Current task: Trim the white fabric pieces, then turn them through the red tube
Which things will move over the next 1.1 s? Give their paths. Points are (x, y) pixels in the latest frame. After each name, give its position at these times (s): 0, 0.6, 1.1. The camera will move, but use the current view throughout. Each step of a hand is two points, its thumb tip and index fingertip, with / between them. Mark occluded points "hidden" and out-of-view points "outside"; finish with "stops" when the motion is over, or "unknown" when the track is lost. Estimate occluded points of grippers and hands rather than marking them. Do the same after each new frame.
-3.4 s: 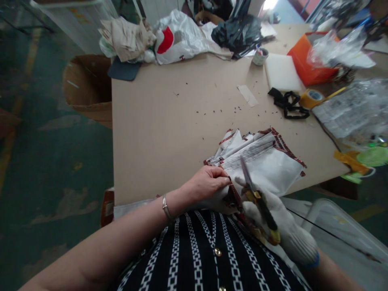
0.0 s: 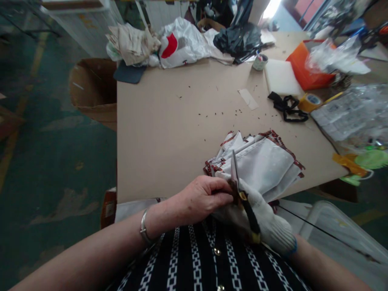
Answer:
yellow and black scissors: (241, 195) (251, 197) (256, 199)
white fabric piece with red trim: (223, 212) (302, 167) (271, 165)
left hand: (231, 201)/(235, 203) (238, 188)/(236, 195) (232, 175)/(231, 176)

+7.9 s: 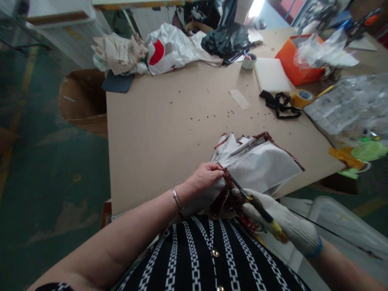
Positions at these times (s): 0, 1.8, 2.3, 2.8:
white fabric piece with red trim: (264, 167) (251, 164) hidden hidden
white fabric piece with red trim: (205, 200) (252, 198) (265, 172) (267, 168)
left hand: (225, 175)/(225, 178) (181, 209)/(184, 213) (230, 178)/(230, 181) (227, 178)/(228, 181)

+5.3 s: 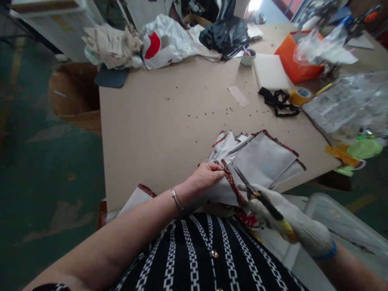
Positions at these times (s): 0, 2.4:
yellow and black scissors: (257, 195) (264, 189)
white fabric piece with red trim: (217, 194) (263, 161)

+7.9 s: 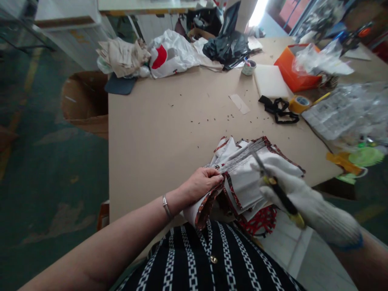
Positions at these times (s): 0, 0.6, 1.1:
yellow and black scissors: (270, 180) (240, 204) (237, 201)
right hand: (259, 187)/(254, 169) (229, 212)/(223, 197) (224, 208)/(219, 194)

